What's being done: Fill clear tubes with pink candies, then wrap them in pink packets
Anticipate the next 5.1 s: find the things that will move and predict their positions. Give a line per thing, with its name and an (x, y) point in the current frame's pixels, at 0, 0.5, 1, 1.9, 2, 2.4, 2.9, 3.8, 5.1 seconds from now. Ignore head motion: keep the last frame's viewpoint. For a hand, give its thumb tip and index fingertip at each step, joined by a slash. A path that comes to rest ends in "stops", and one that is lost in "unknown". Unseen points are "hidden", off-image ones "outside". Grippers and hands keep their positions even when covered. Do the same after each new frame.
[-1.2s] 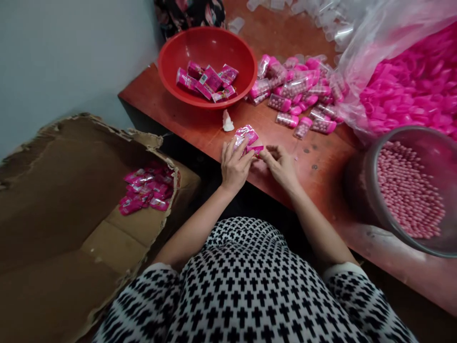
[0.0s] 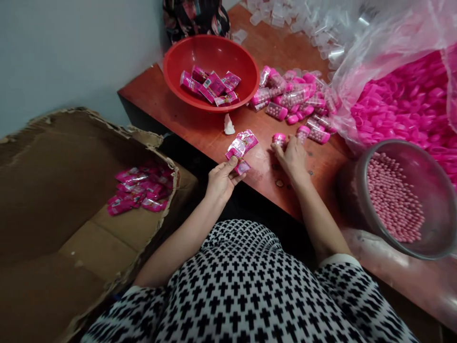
clear candy tube with pink cap: (280, 142) (250, 178) (252, 178) (254, 179) (250, 178) (206, 168) hidden hidden hidden
pink printed packet sleeve: (239, 164) (234, 162) (245, 157) (250, 163) (242, 160) (197, 163) hidden hidden hidden
clear candy tube with pink cap: (302, 134) (302, 134) (302, 134) (302, 134) (302, 134) (302, 134) (302, 134) (302, 134) (257, 181)
pink printed packet sleeve: hidden hidden hidden hidden hidden hidden (240, 145) (243, 162) (250, 160)
left hand: (237, 155)/(236, 162) (233, 155)/(232, 160) (251, 162)/(248, 160) (256, 172)/(253, 178) (251, 170)/(248, 176) (210, 172)/(222, 174) (246, 147)/(246, 139) (247, 166)/(243, 167) (256, 166)/(250, 167)
right hand: (276, 144)/(286, 138) (250, 182)/(249, 180) (252, 181)/(251, 180) (256, 184)/(256, 181) (257, 186)/(257, 178) (250, 182)/(254, 178) (263, 169)/(264, 172) (255, 149)/(259, 145) (256, 186)/(254, 190)

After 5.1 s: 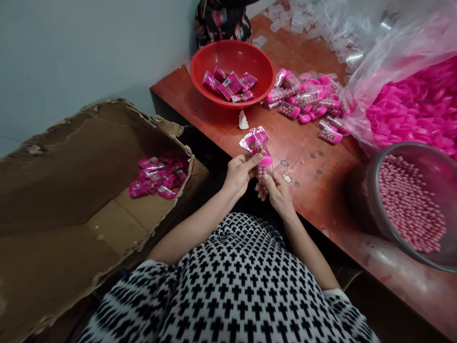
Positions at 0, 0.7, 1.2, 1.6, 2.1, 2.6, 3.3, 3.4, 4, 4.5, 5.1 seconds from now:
clear candy tube with pink cap: (265, 171) (266, 167) (262, 167) (173, 147) hidden hidden hidden hidden hidden hidden hidden
pink printed packet sleeve: (260, 152) (263, 147) (256, 152) (162, 146) hidden hidden hidden hidden hidden hidden hidden
clear candy tube with pink cap: (331, 136) (331, 136) (331, 136) (331, 136) (331, 136) (331, 136) (334, 131) (319, 141) (323, 142) (284, 164) (259, 172)
pink printed packet sleeve: hidden hidden hidden hidden (252, 137) (254, 157) (245, 157) (244, 155) (245, 157) (241, 154) (247, 152)
left hand: (265, 155)/(259, 158) (270, 156)/(265, 164) (266, 162)/(263, 168) (187, 151)/(210, 140) (257, 143)/(259, 141) (254, 148)/(254, 152) (248, 155)/(244, 161) (246, 153)/(244, 158) (247, 156)/(244, 160) (242, 151)/(242, 154) (250, 150)/(250, 156)
right hand: (264, 175)/(261, 181) (264, 173)/(263, 179) (269, 173)/(268, 169) (266, 165)/(265, 167) (269, 153)/(270, 157) (259, 148)/(266, 139) (321, 132)/(324, 131) (311, 143)/(309, 143) (312, 136)/(330, 142) (290, 155)/(287, 156) (258, 176)/(258, 172)

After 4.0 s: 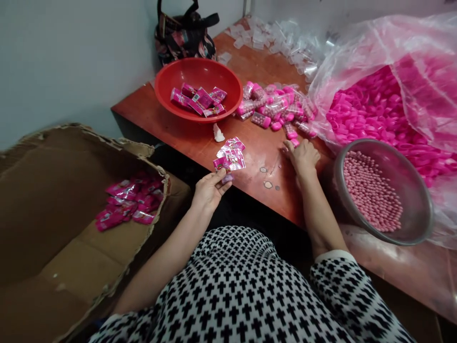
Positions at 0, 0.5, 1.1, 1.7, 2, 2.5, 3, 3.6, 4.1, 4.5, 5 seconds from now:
clear candy tube with pink cap: (295, 146) (259, 173) (234, 187) (235, 187) (234, 182) (234, 186) (232, 187) (208, 179) hidden hidden hidden
pink printed packet sleeve: (223, 171) (219, 167) (224, 166) (231, 163) (229, 164) (226, 167) (222, 167) (205, 167) hidden hidden hidden
left hand: (225, 169)/(222, 174) (219, 165)/(219, 167) (226, 163)/(227, 169) (240, 171)/(239, 178) (240, 173)/(238, 178) (237, 173)/(238, 178) (231, 172)/(234, 179) (205, 179)/(214, 179) (239, 168)/(240, 161) (236, 164)/(238, 164) (233, 165)/(229, 171)
right hand: (284, 142)/(302, 145) (265, 164)/(264, 164) (237, 188)/(237, 183) (238, 187)/(238, 182) (238, 189)/(240, 182) (239, 188)/(243, 186) (241, 190)/(243, 184) (233, 187)/(240, 181) (252, 172)/(253, 173) (244, 157)/(245, 157) (237, 158)/(245, 151)

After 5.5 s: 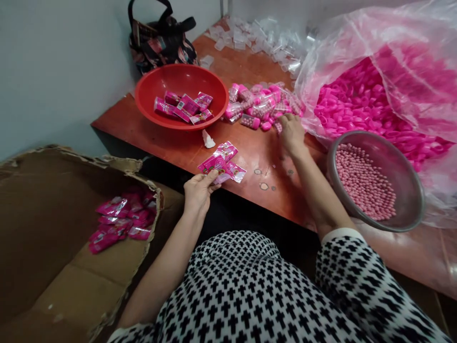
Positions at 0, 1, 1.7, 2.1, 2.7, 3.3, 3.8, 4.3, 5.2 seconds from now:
clear candy tube with pink cap: (279, 126) (237, 153) (235, 190) (239, 190) (238, 191) (237, 191) (233, 194) (229, 193) (228, 193)
pink printed packet sleeve: (214, 171) (214, 171) (218, 177) (222, 177) (226, 176) (228, 176) (225, 177) (216, 179) (221, 185)
left hand: (219, 170)/(214, 176) (218, 169)/(219, 175) (219, 171)/(217, 178) (226, 172)/(223, 179) (237, 180)/(234, 187) (239, 185)/(238, 189) (228, 183)/(232, 191) (225, 186)/(230, 194) (232, 191)/(233, 193)
right hand: (282, 125)/(276, 121) (239, 160)/(243, 159) (235, 191)/(236, 195) (240, 191)/(239, 195) (236, 191)/(237, 194) (237, 192)/(238, 196) (235, 192)/(231, 196) (232, 194)/(232, 196) (236, 197)/(240, 193)

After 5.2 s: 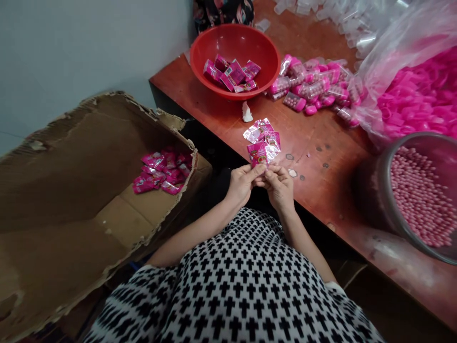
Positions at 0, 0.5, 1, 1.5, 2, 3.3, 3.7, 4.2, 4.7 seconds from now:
pink printed packet sleeve: (257, 155) (145, 151) hidden hidden hidden hidden hidden hidden hidden
clear candy tube with pink cap: (295, 102) (295, 102) (295, 102) (295, 102) (295, 102) (294, 141) (272, 161) stops
pink printed packet sleeve: hidden hidden hidden hidden (271, 144) (253, 150) (261, 147) (269, 139) (271, 139)
left hand: (265, 165)/(264, 169) (190, 145)/(209, 142) (253, 113)/(250, 110) (274, 148)/(278, 144) (272, 145)/(271, 149) (251, 141)/(249, 146) (260, 140)/(259, 146) (278, 146)/(271, 154) (280, 151)/(275, 160)
right hand: (267, 172)/(269, 170) (275, 161)/(274, 167) (283, 164)/(281, 171) (293, 147)/(292, 154) (273, 142)/(278, 135) (293, 138)/(291, 149) (274, 163)/(271, 167) stops

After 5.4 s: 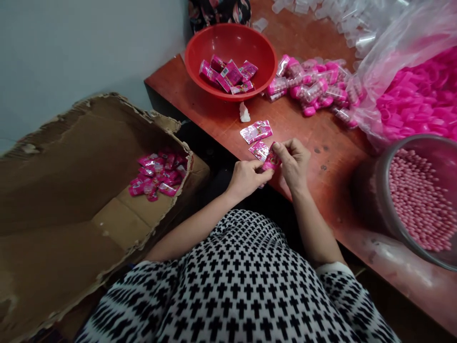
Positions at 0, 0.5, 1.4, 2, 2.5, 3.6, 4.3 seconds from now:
clear candy tube with pink cap: (266, 169) (263, 162) (262, 170) (260, 172) (263, 174) (261, 179) (259, 173)
pink printed packet sleeve: (272, 158) (260, 141) (256, 150) (255, 152) (253, 155) (259, 157) (252, 156)
left hand: (271, 171)/(267, 179) (260, 148)/(264, 156) (267, 160)/(262, 170) (265, 160)/(265, 168) (262, 164)/(264, 167) (260, 164)/(263, 173) (263, 175)/(259, 169)
right hand: (276, 142)/(278, 152) (263, 173)/(264, 169) (263, 178)/(265, 178) (260, 181)/(262, 183) (262, 183)/(263, 182) (271, 172)/(267, 173) (262, 178)/(261, 182)

